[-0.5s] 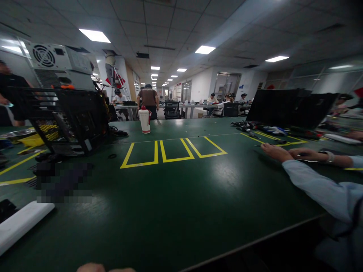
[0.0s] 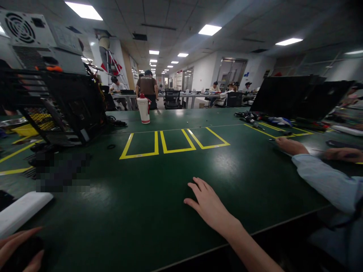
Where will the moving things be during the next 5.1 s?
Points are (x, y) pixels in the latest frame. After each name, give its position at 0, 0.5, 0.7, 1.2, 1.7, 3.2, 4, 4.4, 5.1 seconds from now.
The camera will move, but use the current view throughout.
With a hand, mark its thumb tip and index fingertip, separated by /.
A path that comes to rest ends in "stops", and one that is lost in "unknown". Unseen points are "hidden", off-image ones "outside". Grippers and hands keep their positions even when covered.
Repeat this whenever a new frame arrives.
small black cylindrical device: hidden (101, 220) (149, 186) (166, 175) stops
right hand: (186, 200)/(186, 184) (186, 205)/(181, 191) (174, 193)/(168, 182) (169, 177)/(168, 168) (169, 176)/(167, 168) stops

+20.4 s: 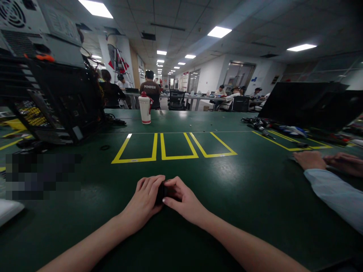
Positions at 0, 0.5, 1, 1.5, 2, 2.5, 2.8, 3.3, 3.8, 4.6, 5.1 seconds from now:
right hand: (165, 201)/(165, 187) (165, 201)/(164, 186) (166, 200)/(164, 185) (165, 199)/(163, 185) (166, 196)/(165, 180) (170, 192)/(168, 178) (169, 196)/(167, 181) (167, 195)/(165, 180) (168, 193)/(165, 179) (168, 194)/(165, 182) (167, 194)/(165, 183)

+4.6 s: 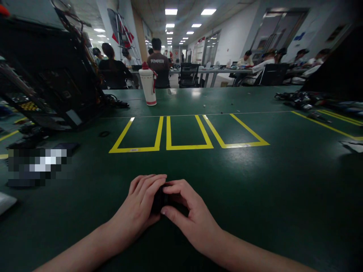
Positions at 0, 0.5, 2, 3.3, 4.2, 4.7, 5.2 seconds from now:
small black cylindrical device: (159, 200) (158, 201) (153, 208) stops
left hand: (156, 203)/(166, 180) (155, 204)/(166, 182) (154, 212)/(165, 186) stops
right hand: (165, 212)/(162, 193) (164, 212)/(162, 195) (157, 225)/(159, 203) (161, 215)/(159, 195) (160, 221)/(158, 200) (159, 219)/(157, 200) (160, 220)/(158, 203)

